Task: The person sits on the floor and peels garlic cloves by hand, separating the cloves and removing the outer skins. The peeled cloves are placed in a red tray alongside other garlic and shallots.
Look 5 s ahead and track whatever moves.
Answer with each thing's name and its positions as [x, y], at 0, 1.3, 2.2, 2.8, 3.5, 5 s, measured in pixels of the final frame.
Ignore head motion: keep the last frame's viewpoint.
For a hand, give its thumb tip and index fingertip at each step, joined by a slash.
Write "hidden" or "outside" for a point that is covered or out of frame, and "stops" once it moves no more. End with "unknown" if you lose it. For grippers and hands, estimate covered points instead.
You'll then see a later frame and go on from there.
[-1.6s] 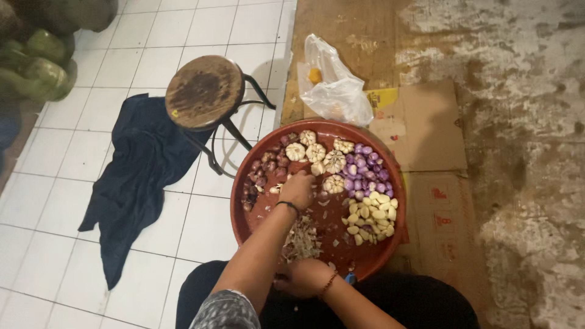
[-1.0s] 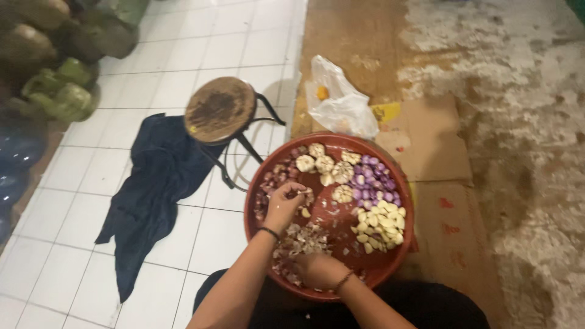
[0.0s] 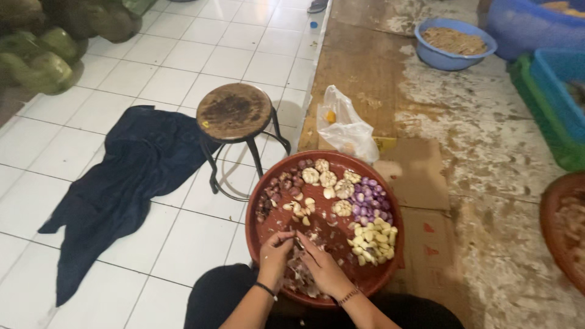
small knife with blue and black handle: [302, 249] [305, 241] [307, 240] [307, 240] [309, 237] [311, 244]
left hand: [292, 239]/[294, 235] [297, 235]/[298, 231] [300, 242]/[302, 237] [300, 244]/[301, 240] [302, 240]/[303, 237] [302, 249]/[303, 245]
right hand: [302, 254]/[299, 231] [304, 246]/[304, 232] [306, 244]/[310, 237] [308, 245]/[310, 239] [310, 242]/[311, 238] [310, 247]/[310, 245]

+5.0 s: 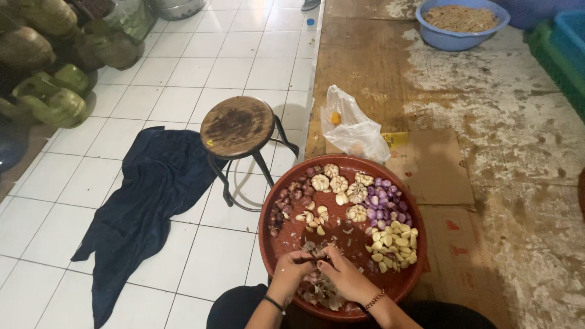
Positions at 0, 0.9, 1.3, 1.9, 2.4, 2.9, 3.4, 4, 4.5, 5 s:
small knife with blue and black handle: [322, 260] [337, 279] [340, 271] [320, 262] [316, 258] [312, 253] hidden hidden hidden [313, 261]
garlic clove: [315, 258] [317, 251] [307, 245] [306, 247] [305, 249] [305, 247] [307, 243] [300, 243] stops
left hand: [313, 265]/[314, 259] [315, 258]/[317, 247] [302, 250]/[304, 240] [304, 251]/[306, 243] [304, 251]/[306, 246] [304, 251]/[306, 246] [300, 248]/[305, 241] [297, 247]/[301, 239] [298, 246]/[302, 240] [298, 250]/[303, 244]
right hand: [320, 263]/[321, 260] [328, 252]/[321, 253] [333, 245]/[321, 240] [318, 268]/[311, 245] [318, 264]/[309, 247] [317, 260]/[310, 243] [315, 259]/[309, 236] [319, 255]/[313, 236] [313, 266]/[307, 244] [316, 268]/[308, 246]

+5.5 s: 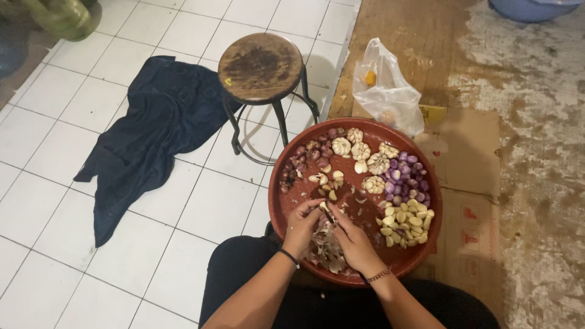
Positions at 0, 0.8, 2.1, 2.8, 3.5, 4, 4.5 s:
small knife with blue and black handle: [333, 221] [343, 239] [334, 219] [336, 216] [338, 220] [340, 223] [337, 218]
right hand: [333, 227]/[328, 200] [338, 225]/[332, 202] [335, 225]/[331, 206] [338, 216]/[333, 200] [341, 225]/[339, 206] [340, 227]/[337, 201] [340, 226]/[337, 201]

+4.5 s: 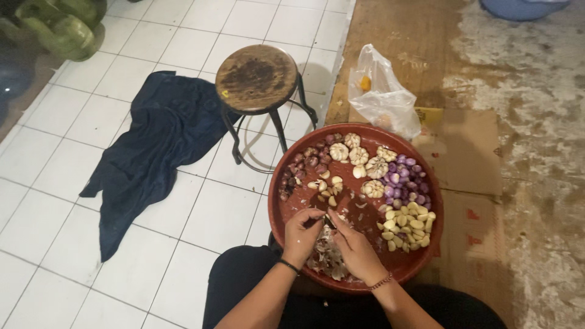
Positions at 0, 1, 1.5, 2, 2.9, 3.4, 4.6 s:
small knife with blue and black handle: [331, 226] [344, 239] [333, 226] [347, 234] [371, 247] [378, 236] [360, 250]
garlic clove: hidden hidden hidden hidden hidden [336, 194] [314, 217]
left hand: [321, 220]/[322, 214] [316, 216]/[316, 209] [319, 215]/[322, 208] [327, 215]/[327, 208] [302, 183]/[301, 181] [339, 207]/[339, 202] [315, 221]/[317, 208]
right hand: [334, 233]/[330, 208] [341, 226]/[335, 207] [336, 228]/[329, 205] [322, 246]/[322, 236] [369, 216]/[367, 197] [388, 207]/[382, 207] [355, 219]/[349, 209]

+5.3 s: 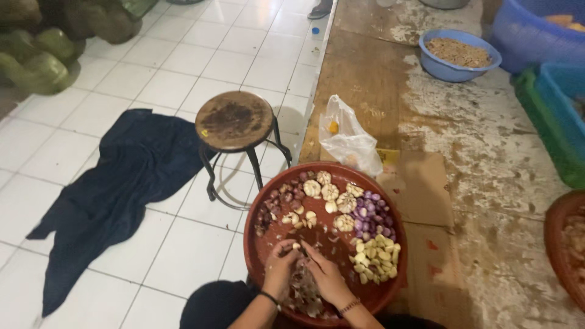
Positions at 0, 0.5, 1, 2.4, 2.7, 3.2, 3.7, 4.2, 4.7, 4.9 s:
small knife with blue and black handle: [307, 259] [310, 256] [312, 267] [325, 289] [324, 283] [323, 286] [322, 282] [323, 286] stops
right hand: [309, 263]/[305, 245] [308, 261]/[307, 249] [307, 271]/[306, 251] [310, 263]/[305, 252] [313, 262]/[307, 249] [310, 262]/[304, 250] [311, 265]/[306, 253] [314, 262]/[305, 252] [319, 257]/[311, 249] [320, 256]/[312, 246]

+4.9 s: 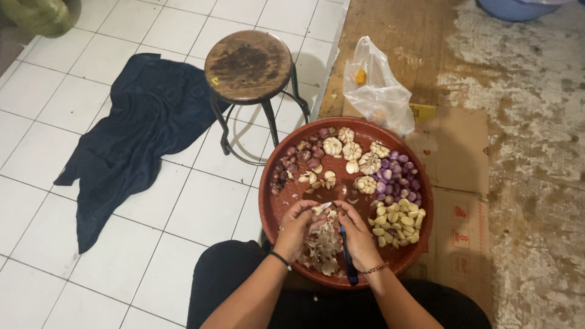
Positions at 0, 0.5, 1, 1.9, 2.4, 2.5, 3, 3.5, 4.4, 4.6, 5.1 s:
small knife with blue and black handle: [346, 243] [351, 236] [337, 228] [343, 231] [340, 237] [343, 242] [329, 221] [324, 233] [355, 266] [355, 259] [362, 272]
garlic clove: [317, 209] [309, 204] [310, 207] [317, 211] [317, 212] [316, 214] [315, 211] [338, 201] hidden hidden hidden
garlic clove: hidden hidden hidden hidden hidden hidden hidden hidden hidden [346, 167] [311, 216]
left hand: [312, 211]/[316, 205] [305, 204]/[309, 198] [307, 208]/[311, 196] [313, 213]/[319, 199] [313, 216]/[320, 203] [312, 217]/[319, 202] [314, 215]/[317, 207] [339, 203]/[340, 196] [342, 177]/[342, 177] [343, 173]/[342, 171] [309, 225]/[313, 213]
right hand: [340, 213]/[331, 204] [348, 210]/[342, 199] [328, 226]/[326, 209] [337, 218]/[331, 204] [331, 226]/[323, 211] [337, 222]/[329, 209] [329, 226]/[322, 209] [319, 235]/[317, 228] [319, 261]/[315, 249] [318, 260]/[319, 250] [349, 228]/[341, 223]

